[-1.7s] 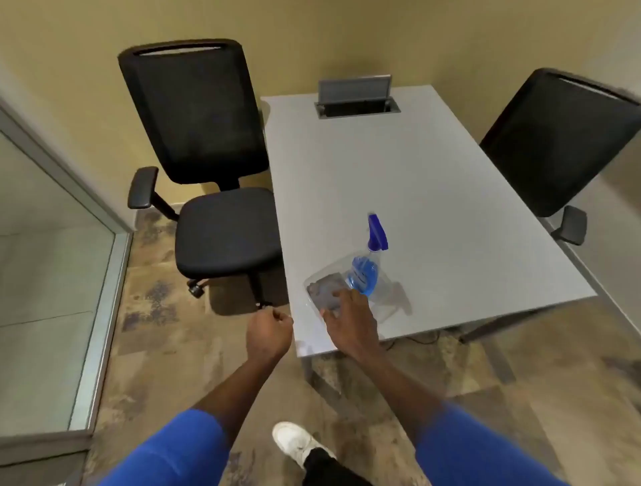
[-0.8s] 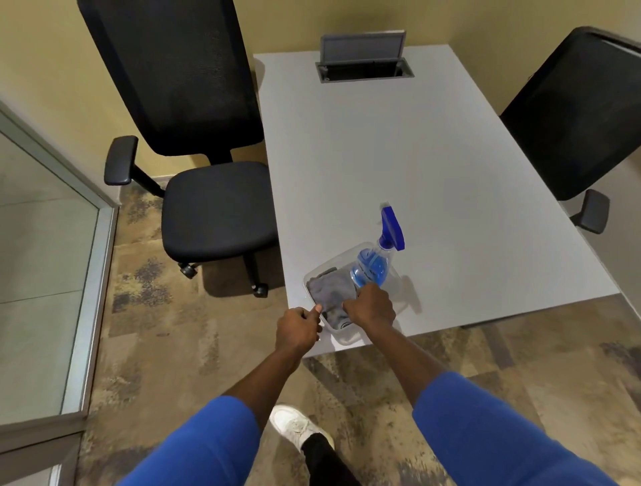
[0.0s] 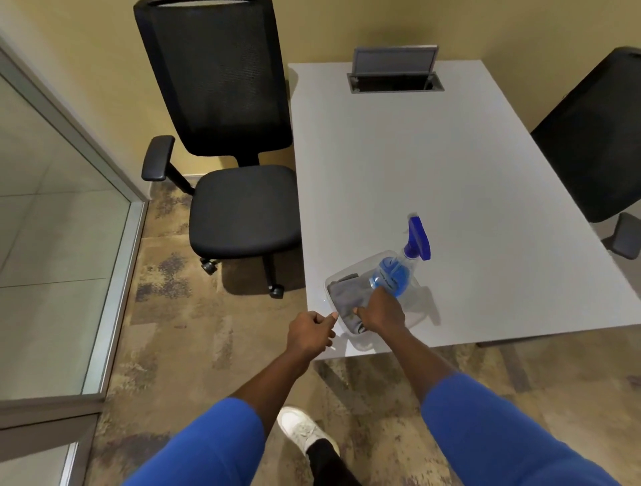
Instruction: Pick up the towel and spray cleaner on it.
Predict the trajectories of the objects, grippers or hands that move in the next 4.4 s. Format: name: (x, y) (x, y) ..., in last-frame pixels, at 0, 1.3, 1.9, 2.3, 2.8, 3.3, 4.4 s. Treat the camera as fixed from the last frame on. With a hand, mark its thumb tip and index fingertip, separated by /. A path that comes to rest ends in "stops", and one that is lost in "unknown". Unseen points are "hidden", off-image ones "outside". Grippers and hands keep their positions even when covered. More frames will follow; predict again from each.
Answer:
grey towel: (351, 299) (311, 313) (286, 333) (282, 332) (231, 306) (205, 313) (217, 317)
blue spray bottle: (400, 265) (400, 265) (400, 268) (400, 267) (360, 308) (333, 330) (339, 322)
left hand: (334, 313)/(330, 333) (297, 307)/(298, 295) (288, 324)/(287, 303) (277, 322)/(282, 307) (233, 317)/(239, 294) (205, 327)/(211, 296) (212, 332)/(220, 298)
right hand: (357, 303)/(374, 293) (377, 275)/(387, 264) (388, 256)/(417, 234) (394, 239)/(401, 223) (308, 281)/(306, 272) (252, 320)/(268, 306) (292, 307)/(290, 288)

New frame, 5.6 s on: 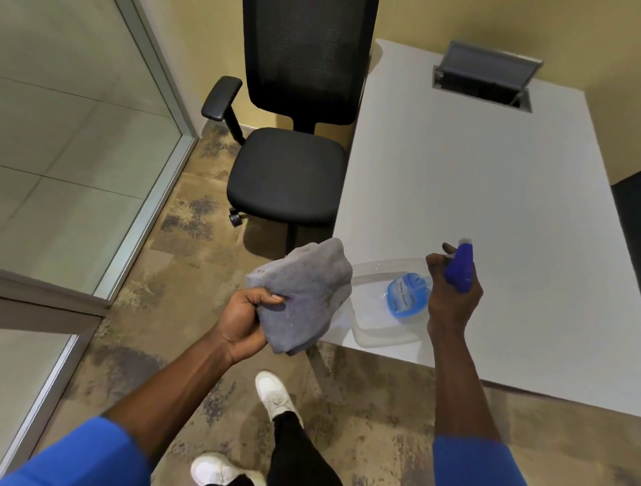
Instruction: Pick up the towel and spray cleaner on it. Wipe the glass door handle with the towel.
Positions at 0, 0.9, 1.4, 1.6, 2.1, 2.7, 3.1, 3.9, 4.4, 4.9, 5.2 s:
grey towel: (301, 294) (187, 326) outside outside outside outside outside outside outside outside outside
left hand: (287, 304)/(302, 279) (145, 320)/(183, 302) outside outside outside unknown
right hand: (433, 260)/(450, 245) (227, 302)/(197, 324) outside outside outside outside outside outside unknown

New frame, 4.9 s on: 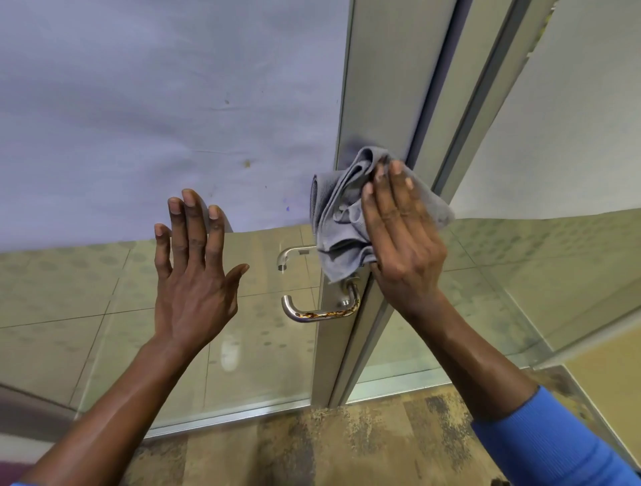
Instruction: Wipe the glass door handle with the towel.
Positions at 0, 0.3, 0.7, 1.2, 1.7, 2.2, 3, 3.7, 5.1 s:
grey towel: (366, 210) (357, 278) (346, 254) (360, 217) (353, 293) (324, 322) (338, 314) (325, 350) (340, 305)
right hand: (380, 217)/(382, 182) (367, 278)/(355, 254) (353, 255)/(343, 228) (375, 218)/(382, 188) (366, 291)/(351, 267) (351, 347)/(325, 298) (351, 318)/(357, 290) (347, 336)/(321, 325) (337, 320)/(358, 293)

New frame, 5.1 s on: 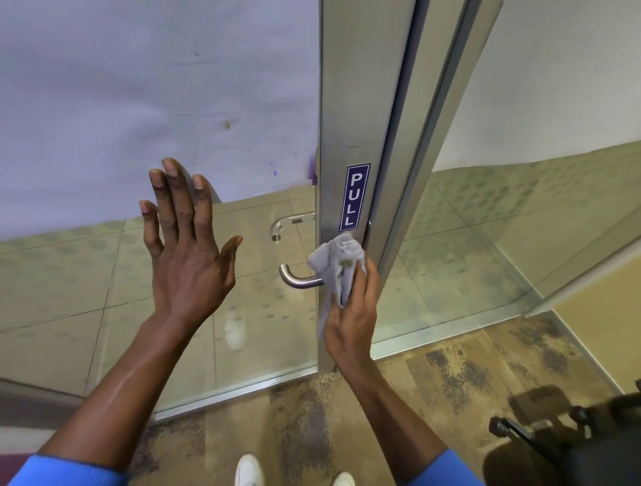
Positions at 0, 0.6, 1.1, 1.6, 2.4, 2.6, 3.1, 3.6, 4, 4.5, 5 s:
grey towel: (339, 269) (343, 226) (363, 228) (371, 233) (368, 224) (365, 226) (372, 219) (369, 253) (350, 277) (366, 297) (366, 219)
right hand: (336, 284)/(355, 255) (362, 239)/(348, 208) (364, 230)/(352, 211) (366, 243)/(351, 221) (367, 227)/(350, 210) (362, 233)/(341, 216) (378, 220)/(362, 204) (368, 270)/(367, 243) (348, 287)/(349, 274) (361, 289)/(372, 294) (368, 232)/(375, 204)

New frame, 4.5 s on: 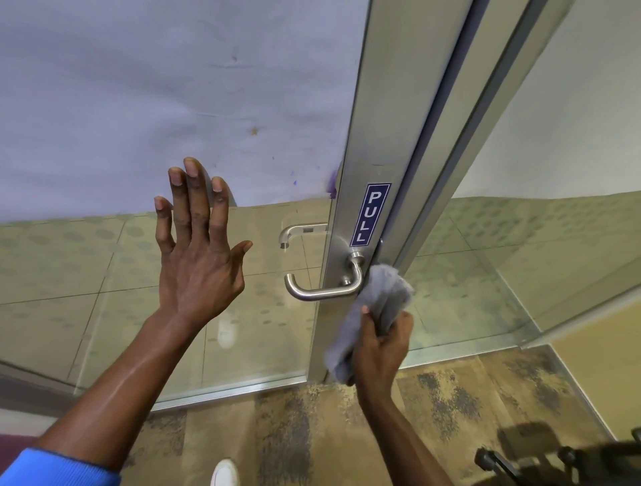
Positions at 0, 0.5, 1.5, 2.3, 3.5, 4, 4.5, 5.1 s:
grey towel: (371, 316) (379, 238) (368, 245) (342, 249) (313, 299) (361, 317) (338, 306) (381, 201)
right hand: (366, 307)/(376, 313) (380, 251)/(390, 223) (379, 267)/(374, 232) (364, 261)/(338, 230) (308, 294)/(316, 279) (358, 308)/(382, 306) (337, 297)/(362, 286) (379, 235)/(387, 195)

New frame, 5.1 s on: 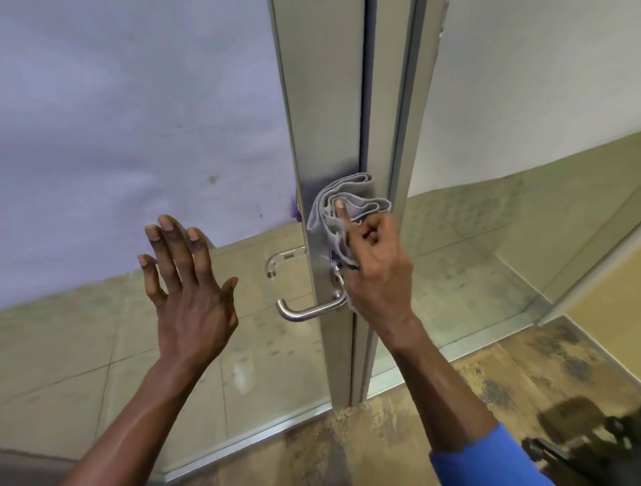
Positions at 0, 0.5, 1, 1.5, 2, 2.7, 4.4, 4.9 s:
grey towel: (344, 213) (362, 257) (346, 273) (313, 220) (356, 227) (357, 279) (345, 321) (315, 336)
left hand: (229, 272)/(181, 228) (227, 273)/(179, 228) (227, 272)/(179, 229) (220, 272)/(177, 231) (221, 272)/(179, 229) (224, 275)/(178, 231) (226, 279)/(179, 231) (217, 288)/(180, 232)
right hand: (350, 244)/(346, 208) (362, 282)/(366, 245) (351, 286)/(339, 258) (345, 238)/(313, 198) (367, 240)/(356, 208) (364, 302)/(357, 265) (339, 338)/(344, 306) (312, 327)/(322, 326)

